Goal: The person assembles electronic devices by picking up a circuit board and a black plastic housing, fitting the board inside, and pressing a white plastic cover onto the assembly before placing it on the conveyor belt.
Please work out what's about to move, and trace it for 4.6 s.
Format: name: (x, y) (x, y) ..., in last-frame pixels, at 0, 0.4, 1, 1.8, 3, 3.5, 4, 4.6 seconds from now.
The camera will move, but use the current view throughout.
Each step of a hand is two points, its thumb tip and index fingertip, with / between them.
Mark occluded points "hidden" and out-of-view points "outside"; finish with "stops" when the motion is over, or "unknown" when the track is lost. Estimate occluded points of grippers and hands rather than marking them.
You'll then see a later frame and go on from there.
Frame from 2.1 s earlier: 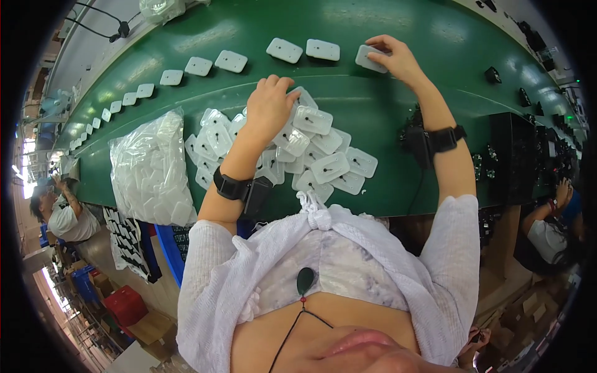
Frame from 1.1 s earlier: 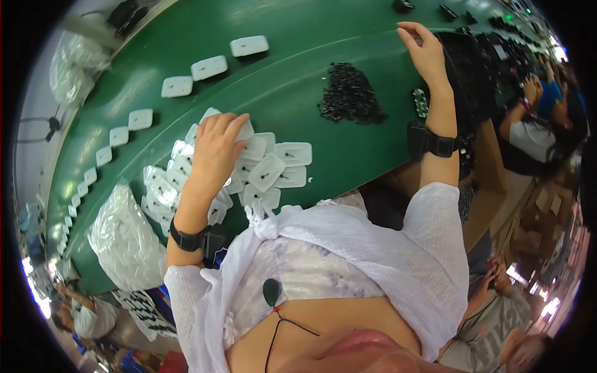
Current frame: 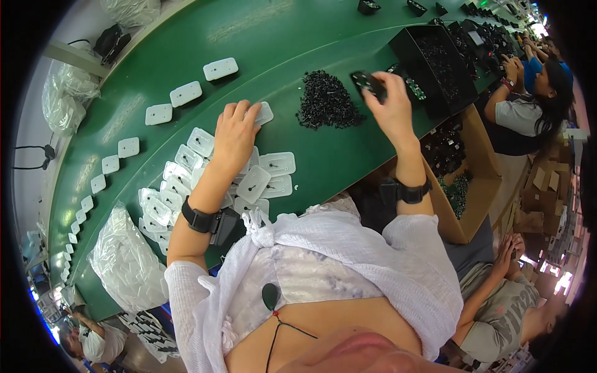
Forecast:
black housing with circuit board: (368, 86) (267, 85) (271, 98) (256, 121) (256, 119) (255, 116) (265, 103) (297, 82)
left hand: (255, 128)/(258, 104) (246, 131)/(248, 107) (250, 132)/(254, 112) (237, 141)/(252, 111) (240, 142)/(252, 113) (233, 139)/(246, 107) (251, 134)/(257, 106) (247, 131)/(264, 109)
right hand: (368, 89)/(377, 73) (276, 89)/(259, 73) (276, 106)/(269, 88) (275, 119)/(263, 106) (275, 117)/(262, 107) (276, 114)/(264, 102) (288, 101)/(280, 86) (329, 77)/(315, 73)

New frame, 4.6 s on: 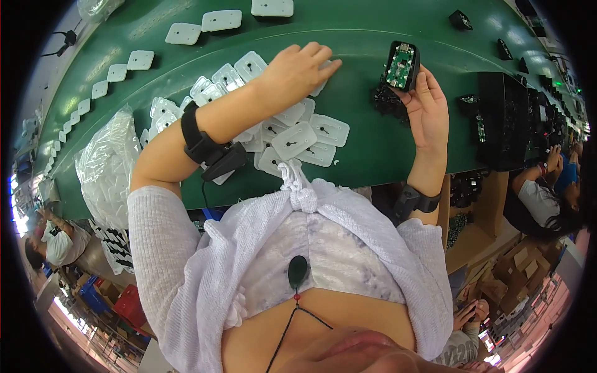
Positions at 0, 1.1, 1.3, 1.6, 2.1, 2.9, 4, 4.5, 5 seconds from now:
black housing with circuit board: (402, 65) (343, 67) (330, 71) (327, 73) (328, 75) (330, 56) (341, 15) (333, 8) (307, 9)
white plastic cover: (321, 79) (326, 75) (328, 78) (325, 79) (328, 74) (332, 63) (340, 13) (335, 3) (309, 3)
white plastic cover: (252, 67) (252, 67) (252, 67) (252, 67) (252, 67) (252, 67) (258, 73) (264, 70) (264, 66)
left hand: (307, 79)/(336, 65) (314, 63)/(320, 45) (294, 69)/(320, 50) (289, 78)/(321, 58) (300, 91)/(319, 62) (330, 65)/(320, 56) (259, 52)/(253, 52) (270, 65)/(251, 56) (274, 70)/(258, 52)
right hand: (423, 75)/(408, 60) (353, 74)/(351, 54) (341, 77)/(335, 59) (338, 81)/(332, 65) (346, 80)/(330, 66) (345, 62)/(344, 39) (341, 9)/(316, 4) (334, 5)/outside (415, 31)/(417, 15)

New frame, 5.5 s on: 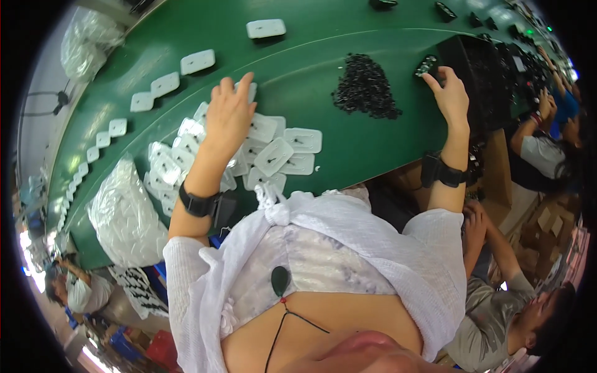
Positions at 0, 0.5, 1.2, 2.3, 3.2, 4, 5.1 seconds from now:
black housing with circuit board: (426, 66) (406, 61) (303, 78) (292, 88) (289, 70) (305, 29) (287, 30)
white plastic cover: (245, 92) (283, 84) (294, 89) (295, 94) (297, 71) (305, 24) (286, 23)
black housing with circuit board: (383, 3) (383, 3) (383, 3) (383, 3) (383, 3) (383, 3) (361, 6)
white plastic cover: hidden hidden hidden hidden hidden (240, 119) (250, 104)
left hand: (250, 106)/(250, 74) (277, 94)/(292, 70) (276, 98)/(281, 74) (272, 110)/(286, 83) (289, 81)/(289, 82) (236, 87)/(235, 77) (247, 116)/(246, 90)
right hand: (426, 73)/(442, 70) (407, 73)/(420, 52) (322, 90)/(306, 60) (312, 95)/(297, 76) (303, 70)/(300, 51) (301, 20)/(299, 9) (364, 10)/outside

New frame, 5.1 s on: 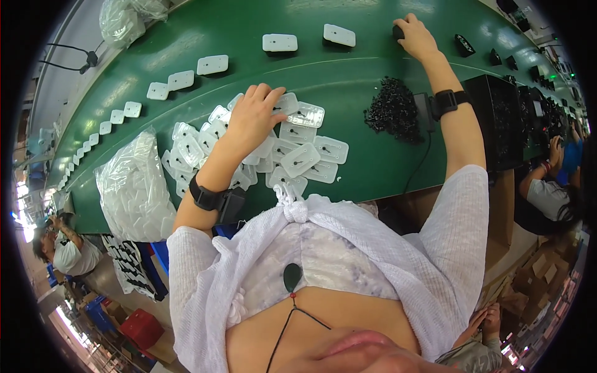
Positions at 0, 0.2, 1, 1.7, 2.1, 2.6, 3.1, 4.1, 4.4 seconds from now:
black housing with circuit board: (401, 33) (407, 29) (348, 76) (318, 88) (317, 88) (323, 81) (323, 70) (340, 72) (356, 63)
white plastic cover: (284, 104) (284, 102) (309, 96) (322, 95) (326, 95) (331, 96) (336, 97) (348, 96) (336, 84)
left hand: (278, 116)/(282, 91) (276, 118)/(284, 86) (291, 92)/(308, 78) (290, 97)/(315, 75) (290, 102)/(317, 78) (310, 96)/(314, 68) (319, 87)/(315, 77) (344, 110)/(338, 96) (332, 83)/(329, 80)
right hand: (401, 36)/(394, 17) (405, 34)/(411, 17) (355, 83)/(357, 65) (328, 94)/(326, 74) (328, 97)/(325, 79) (332, 85)/(327, 64) (331, 80)/(327, 57) (347, 73)/(349, 60) (363, 64)/(367, 51)

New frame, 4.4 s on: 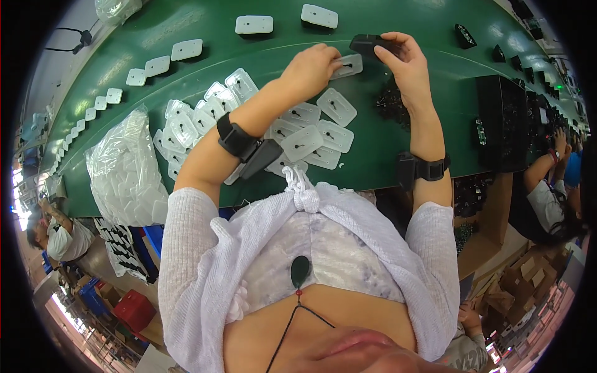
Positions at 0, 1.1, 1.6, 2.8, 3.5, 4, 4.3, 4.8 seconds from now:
black housing with circuit board: (372, 46) (346, 64) (347, 66) (343, 60) (342, 68) (388, 53) (387, 55) (372, 47)
white plastic cover: (345, 66) (343, 70) hidden (350, 64) (340, 82) (348, 73) (352, 75) (338, 73)
left hand: (341, 65)/(338, 61) (311, 66)/(339, 50) (313, 74)/(342, 52) (343, 67)/(340, 49) (326, 79)/(340, 46) (329, 80)/(342, 57) (336, 78)/(353, 56) (324, 81)/(335, 60)
right hand: (376, 48)/(381, 35) (351, 72)/(352, 51) (351, 76)/(352, 55) (361, 56)/(356, 48) (346, 74)/(345, 48) (389, 60)/(396, 39) (389, 61)/(398, 43) (368, 62)/(369, 53)

